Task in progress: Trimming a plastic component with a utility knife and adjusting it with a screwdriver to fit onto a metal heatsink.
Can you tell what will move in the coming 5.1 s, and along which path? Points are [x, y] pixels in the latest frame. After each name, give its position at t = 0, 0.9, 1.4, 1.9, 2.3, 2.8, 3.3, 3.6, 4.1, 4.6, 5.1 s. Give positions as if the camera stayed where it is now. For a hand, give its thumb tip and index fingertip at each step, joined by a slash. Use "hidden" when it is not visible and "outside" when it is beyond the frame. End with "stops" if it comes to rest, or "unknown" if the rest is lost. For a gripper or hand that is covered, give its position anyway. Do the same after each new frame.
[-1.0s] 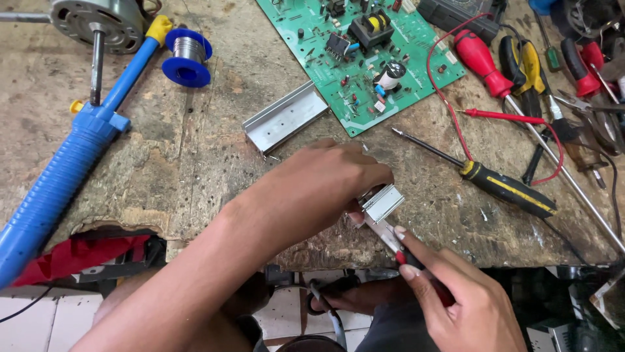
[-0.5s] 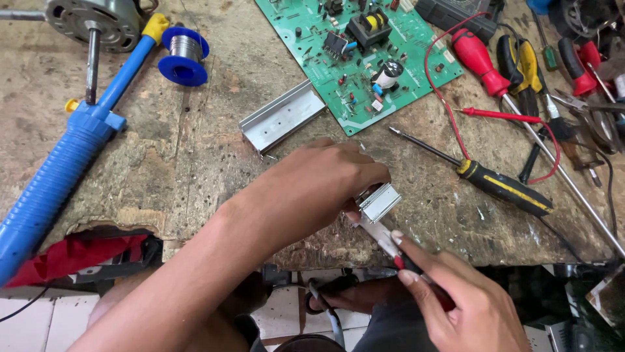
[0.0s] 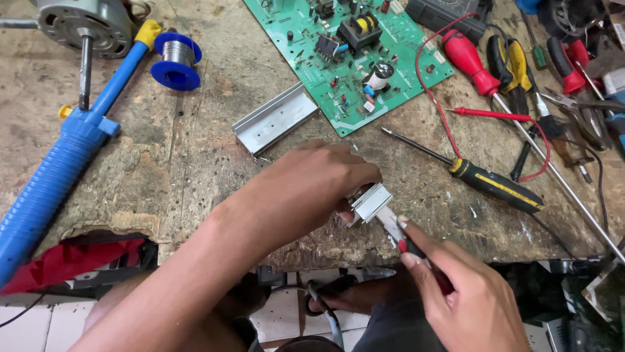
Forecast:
small silver heatsink with component: [370, 202] [369, 216] stops
red utility knife: [409, 250] [404, 290] [395, 276] [400, 267] [400, 269] [400, 274] [392, 281] [400, 285] [394, 289] [386, 291] [375, 292]
left hand: [346, 199]/[358, 198] [342, 217]/[356, 213] [343, 217]/[354, 215] [344, 221]/[354, 213] [342, 217]/[354, 214] [343, 215]/[352, 214] [342, 214]/[351, 212] [341, 215]/[352, 213] [342, 208]/[356, 213] [349, 225]/[351, 212] [350, 215]/[351, 210]
right hand: [408, 265]/[402, 227] [410, 312]/[410, 267] [403, 299]/[395, 260] [399, 291]/[392, 255] [400, 291]/[392, 255] [402, 299]/[392, 261] [401, 307]/[389, 267] [406, 303]/[394, 266] [401, 305]/[390, 268] [396, 304]/[384, 265] [386, 309]/[370, 272]

